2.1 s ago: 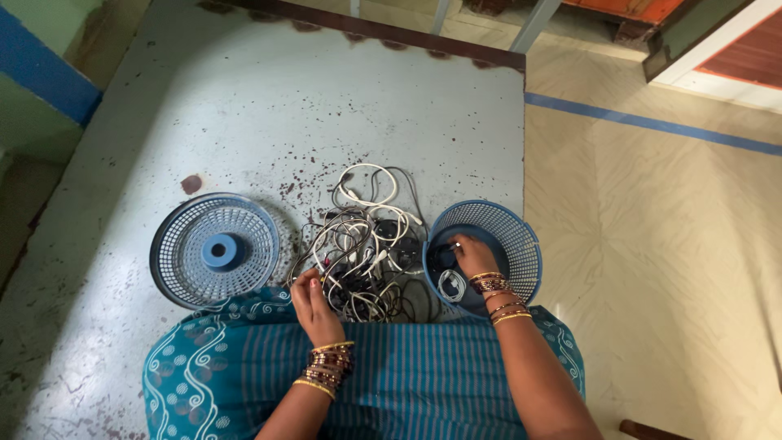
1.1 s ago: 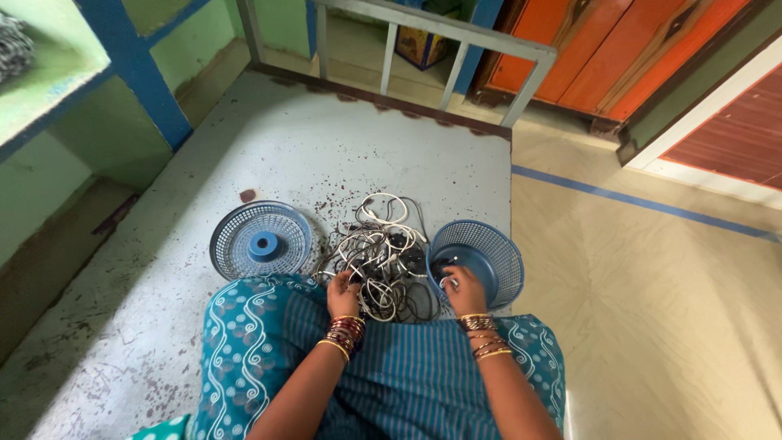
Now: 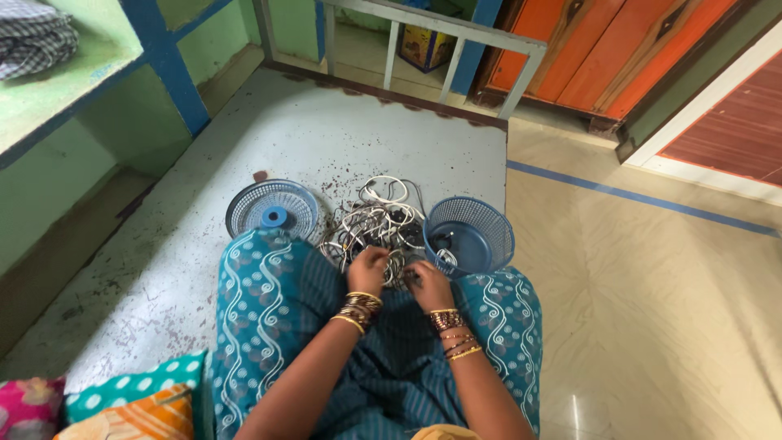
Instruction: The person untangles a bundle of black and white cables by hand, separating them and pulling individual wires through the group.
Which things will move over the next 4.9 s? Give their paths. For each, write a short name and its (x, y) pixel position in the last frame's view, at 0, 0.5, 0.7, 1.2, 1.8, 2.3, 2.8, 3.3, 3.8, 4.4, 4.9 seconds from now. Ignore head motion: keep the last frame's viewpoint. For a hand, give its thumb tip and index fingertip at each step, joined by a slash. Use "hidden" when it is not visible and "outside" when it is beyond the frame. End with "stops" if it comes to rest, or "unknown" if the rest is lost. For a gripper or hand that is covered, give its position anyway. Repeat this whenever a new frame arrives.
tangled bundle of black and white cables: (379, 235) (379, 227) (379, 223) (373, 209) (369, 210) (370, 217) (370, 220) (374, 221) (371, 225) (382, 232) (381, 241)
left hand: (384, 258)/(384, 253) (366, 202)/(369, 202) (373, 216)/(370, 215) (378, 208)/(375, 205) (389, 251)/(380, 237) (392, 268)/(382, 252) (387, 269)/(385, 246) (384, 263)/(372, 251) (350, 234)/(338, 226) (406, 284)/(403, 244) (378, 260)/(356, 233)
right hand: (406, 279)/(407, 271) (421, 229)/(421, 226) (407, 240)/(406, 238) (379, 259)/(385, 256) (390, 251)/(392, 249) (392, 250)/(399, 247) (401, 253)/(404, 244) (385, 275)/(389, 245) (398, 256)/(407, 244) (408, 255)/(402, 252) (401, 258)/(401, 259)

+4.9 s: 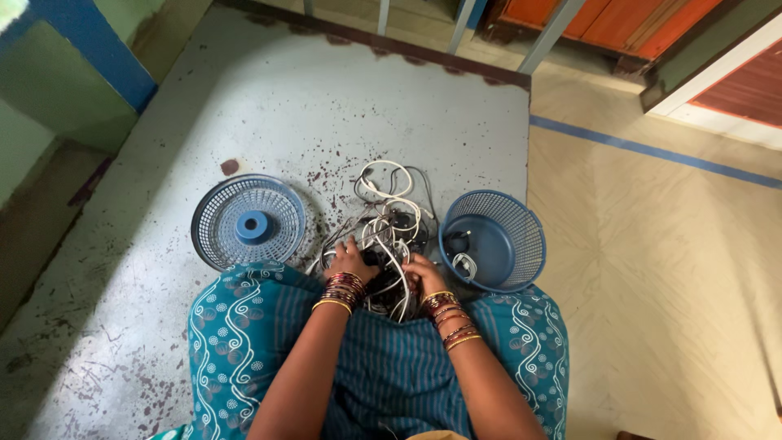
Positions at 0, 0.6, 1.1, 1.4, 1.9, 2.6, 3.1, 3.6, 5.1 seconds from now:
tangled bundle of black and white cables: (381, 247) (392, 246) (398, 253) (399, 246) (391, 232) (391, 233) (387, 224) stops
left hand: (378, 271)/(350, 238) (377, 283)/(365, 260) (383, 263)/(367, 242) (380, 269)/(367, 247) (391, 275)/(388, 247) (376, 257)/(374, 233) (386, 248)/(389, 233) (406, 262)/(406, 255) (399, 247)/(399, 244)
right hand: (405, 266)/(405, 266) (396, 297)/(406, 265) (415, 282)/(428, 256) (421, 276)/(432, 258) (407, 266)/(417, 262) (409, 268)/(416, 263) (435, 251)/(429, 232) (433, 243)/(427, 232) (398, 268)/(400, 263)

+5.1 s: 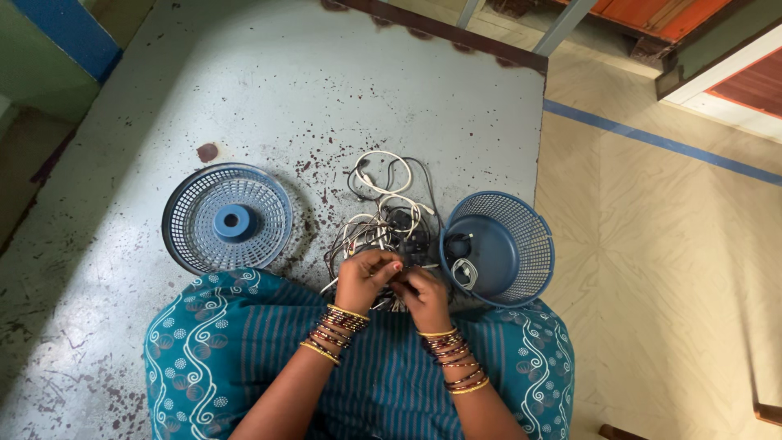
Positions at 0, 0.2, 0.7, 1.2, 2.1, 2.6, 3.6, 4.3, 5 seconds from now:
left hand: (397, 265)/(397, 260) (399, 271)/(400, 266) (399, 275)/(399, 268) (390, 266)/(391, 257) (403, 273)/(399, 259) (397, 274)/(397, 267) (370, 246)/(373, 250) (355, 242)/(363, 246) (343, 237)/(352, 241)
right hand: (395, 286)/(399, 280) (413, 277)/(411, 277) (412, 278)/(413, 267) (401, 276)/(408, 271) (406, 279)/(406, 271) (417, 275)/(413, 266) (396, 279)/(402, 266) (403, 274)/(404, 266) (394, 277)/(408, 254)

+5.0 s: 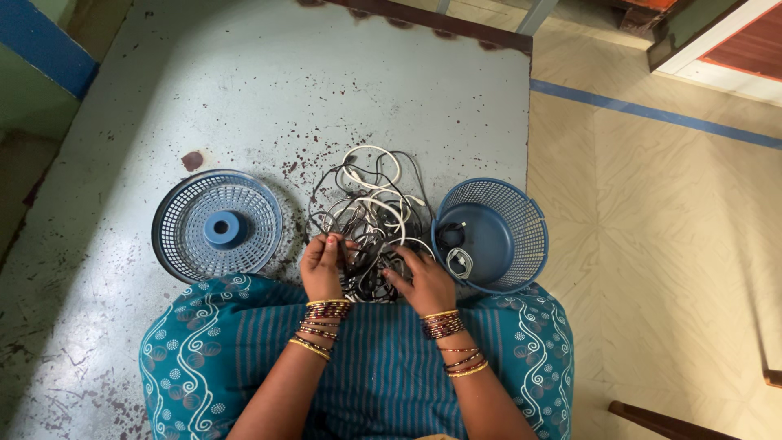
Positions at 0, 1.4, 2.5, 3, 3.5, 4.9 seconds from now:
tangled bundle of black and white cables: (371, 230) (371, 231) (361, 244) (356, 245) (358, 247) (366, 235)
left hand: (331, 236)/(340, 240) (387, 274)/(391, 248) (387, 268)/(376, 266) (379, 267)/(365, 267) (377, 267)/(364, 267) (353, 247)/(356, 246)
right hand: (384, 273)/(397, 249) (387, 274)/(391, 262) (478, 321)/(475, 301) (568, 386)/(563, 359) (646, 403)/(633, 373) (400, 286)/(398, 280)

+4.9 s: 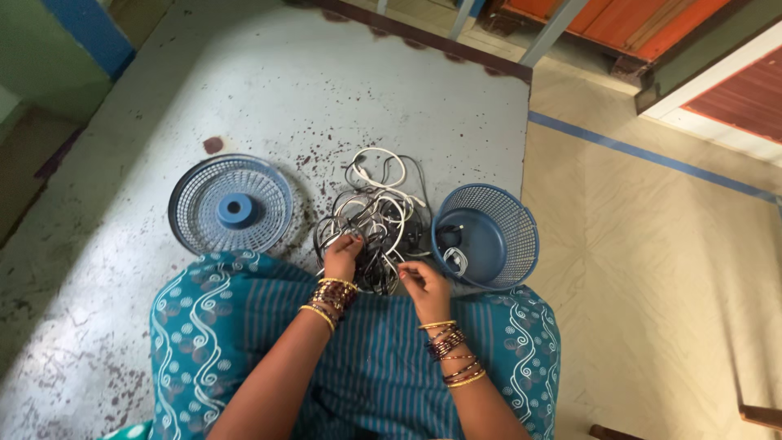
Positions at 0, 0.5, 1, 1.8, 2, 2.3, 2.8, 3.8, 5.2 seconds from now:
left hand: (360, 240)/(362, 240) (383, 247)/(376, 248) (387, 258)/(375, 242) (389, 257)/(378, 234) (381, 248)/(375, 233) (380, 245)/(379, 225) (387, 241)/(382, 241) (385, 245)/(392, 237) (392, 263)/(398, 229)
right hand: (403, 273)/(402, 268) (395, 267)/(394, 260) (398, 266)/(398, 264) (414, 266)/(411, 264) (418, 265)/(414, 264) (426, 263)/(423, 263) (435, 259)/(431, 256) (432, 252)/(432, 249) (388, 273)/(401, 258)

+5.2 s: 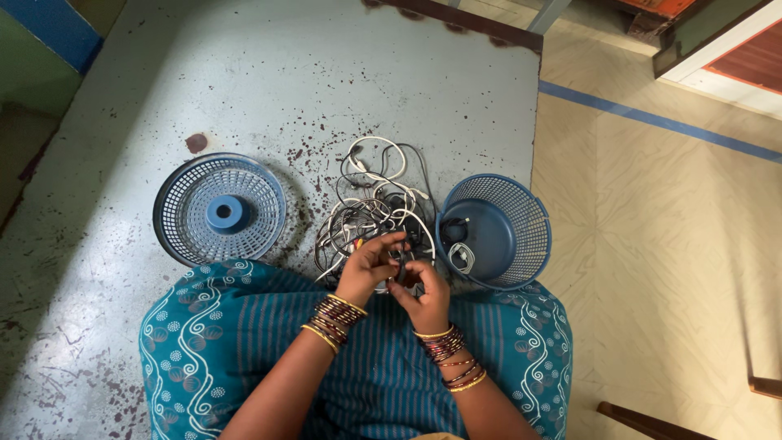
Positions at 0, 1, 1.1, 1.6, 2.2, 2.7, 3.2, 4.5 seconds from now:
left hand: (395, 271)/(401, 233) (392, 261)/(383, 243) (391, 262)/(381, 241) (397, 261)/(392, 234) (409, 272)/(403, 245) (406, 268)/(393, 232) (359, 246)/(365, 233) (380, 264)/(387, 238)
right hand: (392, 283)/(405, 266) (409, 269)/(405, 261) (408, 270)/(403, 263) (420, 265)/(421, 258) (418, 265)/(411, 263) (414, 266)/(408, 270) (422, 266)/(414, 268) (429, 260)/(424, 247)

